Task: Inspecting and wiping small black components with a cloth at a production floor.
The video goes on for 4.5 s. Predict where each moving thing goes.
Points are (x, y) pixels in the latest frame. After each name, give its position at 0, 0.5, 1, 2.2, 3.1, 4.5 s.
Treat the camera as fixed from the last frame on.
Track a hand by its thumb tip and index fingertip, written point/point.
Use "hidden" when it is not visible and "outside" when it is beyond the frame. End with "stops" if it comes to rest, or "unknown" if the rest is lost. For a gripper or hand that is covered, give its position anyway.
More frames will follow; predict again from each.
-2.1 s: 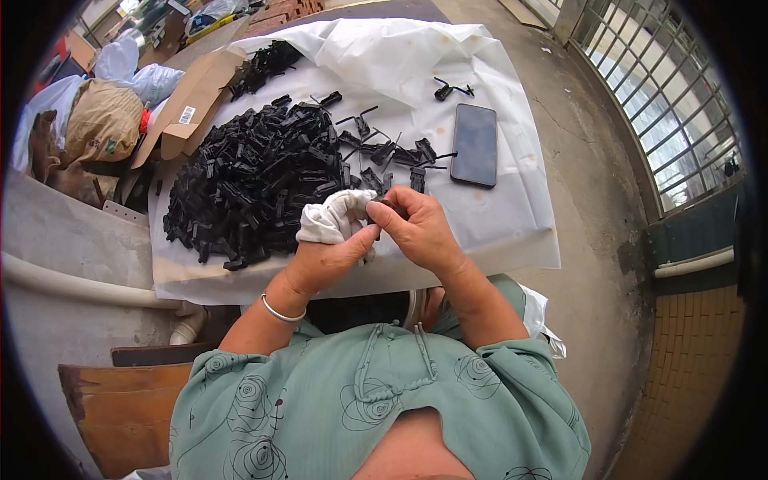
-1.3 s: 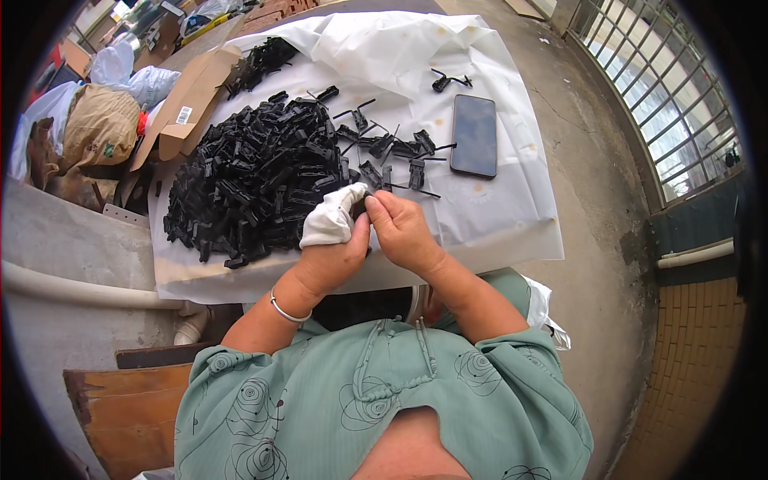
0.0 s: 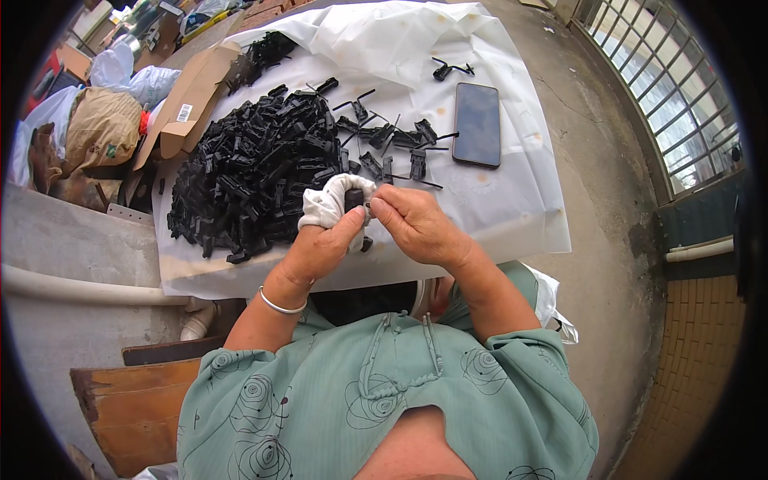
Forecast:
small black plastic part: (354, 200) (354, 203) (359, 190) (373, 195) (361, 195) hidden
small black plastic part: (418, 164) (418, 164) (418, 164) (418, 164) (418, 164) (407, 182)
left hand: (360, 214)/(368, 194) (359, 211)/(366, 193) (355, 183)/(362, 174) (375, 206)/(372, 180) (365, 207)/(372, 174) (373, 180)/(388, 154)
right hand: (372, 207)/(381, 211) (361, 209)/(371, 211) (406, 194)/(408, 188) (378, 194)/(387, 209) (379, 205)/(383, 198) (416, 194)/(426, 181)

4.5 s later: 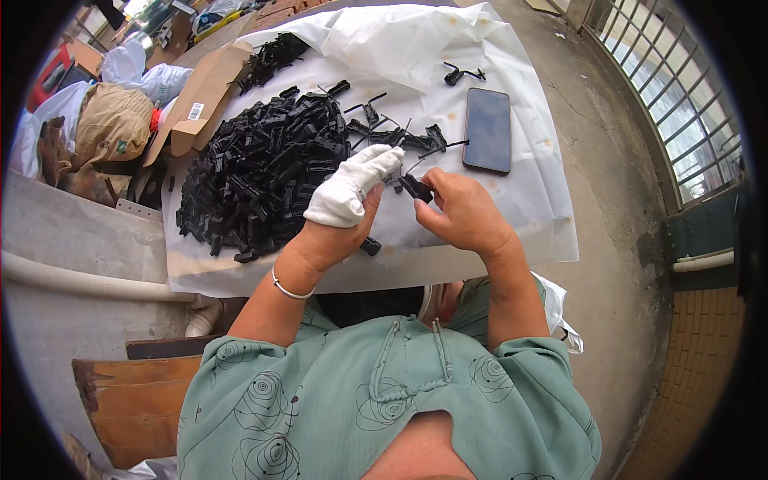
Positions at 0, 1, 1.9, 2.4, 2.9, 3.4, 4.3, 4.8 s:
small black plastic part: (415, 187) (386, 190) (385, 194) (374, 195) (381, 199) hidden hidden hidden
small black plastic part: (437, 137) (437, 137) (437, 137) (437, 137) (437, 137) (438, 138) (389, 177) (392, 183)
left hand: (382, 184)/(397, 159) (385, 194)/(386, 171) (387, 204)/(388, 177) (369, 196)/(379, 167) (381, 208)/(393, 185) (268, 146)/(264, 106) (390, 184)/(392, 163) (393, 198)/(395, 177)
right hand: (424, 199)/(434, 186) (391, 215)/(400, 201) (392, 189)/(397, 206) (392, 206)/(398, 200) (385, 203)/(395, 215) (437, 154)/(445, 144) (404, 201)/(412, 195) (405, 187)/(408, 197)

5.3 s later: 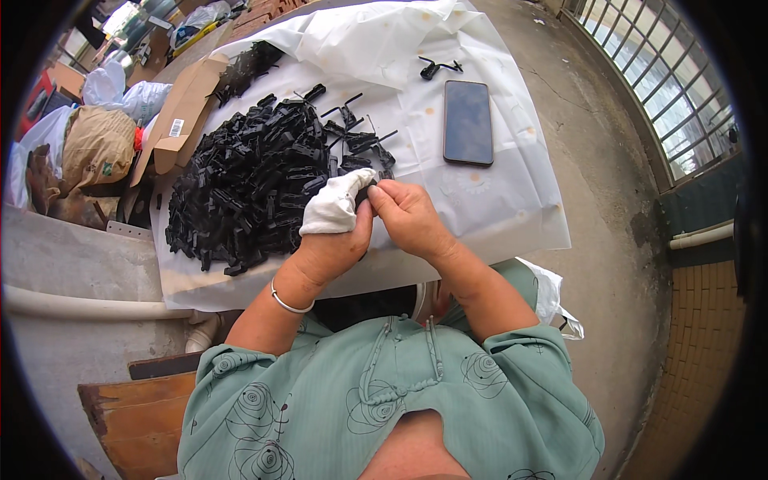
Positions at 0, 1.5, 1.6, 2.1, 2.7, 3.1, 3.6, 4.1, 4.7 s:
small black plastic part: hidden hidden hidden (371, 141) (368, 206) (330, 190) (347, 179) (361, 195) (357, 198)
left hand: (369, 200)/(371, 177) (362, 208)/(371, 190) (362, 211)/(372, 192) (270, 162)/(265, 120) (342, 208)/(361, 191) (348, 193)/(333, 189) (355, 183)/(342, 171) (364, 212)/(364, 191) (362, 211)/(356, 197)
right hand: (371, 191)/(370, 207) (369, 207)/(380, 219) (367, 206)/(376, 221) (377, 150)/(388, 154) (383, 187)/(387, 182) (373, 198)/(375, 179) (349, 232)/(350, 225) (367, 191)/(380, 193) (363, 201)/(363, 215)

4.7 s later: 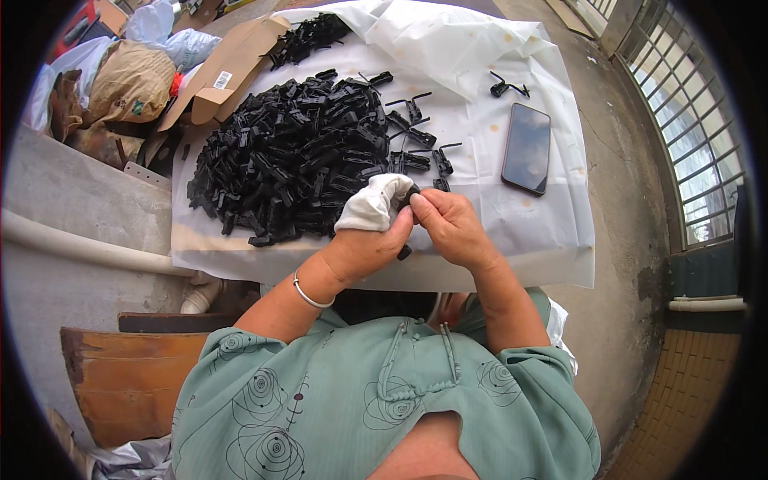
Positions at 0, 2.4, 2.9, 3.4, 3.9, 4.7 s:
small black plastic part: (410, 196) (392, 203) hidden hidden hidden hidden
small black plastic part: (440, 185) (440, 185) (438, 194) (436, 203) hidden hidden
small black plastic part: (442, 162) (442, 162) (442, 162) (442, 162) (432, 161) (418, 183)
left hand: (414, 209)/(411, 194) (384, 202)/(396, 175) (356, 182)/(368, 154) (423, 213)/(446, 183) (346, 155)/(343, 114) (412, 193)/(420, 174)
right hand: (416, 200)/(411, 214) (409, 207)/(420, 219) (418, 176)/(439, 171) (437, 213)/(444, 200) (417, 175)/(441, 167) (418, 219)/(429, 191)

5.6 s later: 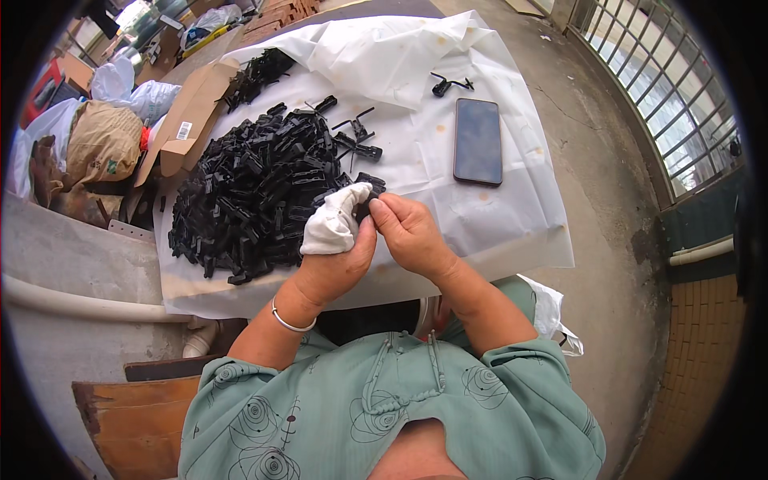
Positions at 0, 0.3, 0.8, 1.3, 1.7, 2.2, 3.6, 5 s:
small black plastic part: (364, 209) (343, 196) (358, 212) (352, 209) (357, 213) (351, 216) hidden hidden
small black plastic part: (368, 152) (368, 152) (368, 152) (368, 152) (368, 152) (368, 152) (373, 153) (344, 216)
left hand: (373, 219)/(371, 189) (348, 201)/(348, 178) (361, 222)/(371, 205) (357, 222)/(366, 202) (360, 225)/(367, 203) (357, 227)/(360, 203) (335, 251)/(340, 227) (343, 231)/(343, 210)
right hand: (374, 203)/(376, 218) (375, 222)/(376, 214) (371, 213)/(378, 215) (371, 215)/(378, 221) (365, 215)/(374, 229) (358, 216)/(366, 228) (379, 166)/(388, 150) (348, 221)/(362, 226)

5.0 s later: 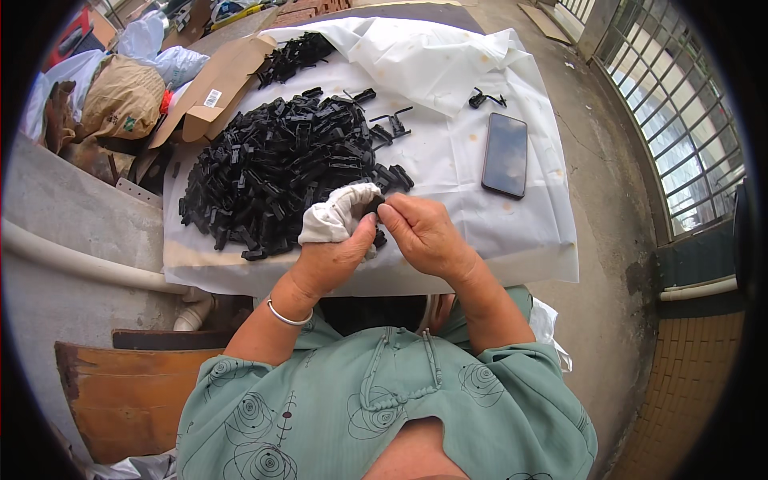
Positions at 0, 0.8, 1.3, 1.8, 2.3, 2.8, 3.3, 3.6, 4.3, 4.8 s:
small black plastic part: (374, 205) (374, 202) (357, 197) (366, 208) (367, 221) hidden hidden hidden hidden hidden
small black plastic part: (396, 125) (396, 125) (396, 125) (396, 125) (396, 125) (396, 125) (400, 126) (408, 158) (378, 295) (361, 324)
left hand: (372, 219)/(374, 199) (377, 215)/(375, 185) (359, 205)/(368, 174) (372, 224)/(381, 200) (367, 238)/(378, 214) (311, 199)/(309, 160) (311, 214)/(311, 186) (332, 232)/(328, 200) (378, 316)/(380, 274) (366, 337)/(373, 308)
right hand: (381, 210)/(392, 216) (382, 207)/(376, 219) (379, 220)/(381, 212) (381, 216)/(388, 218) (373, 229)/(386, 238) (386, 195)/(394, 204) (410, 137)/(416, 130) (421, 180)/(428, 179) (369, 292)/(398, 292) (380, 337)/(393, 331)

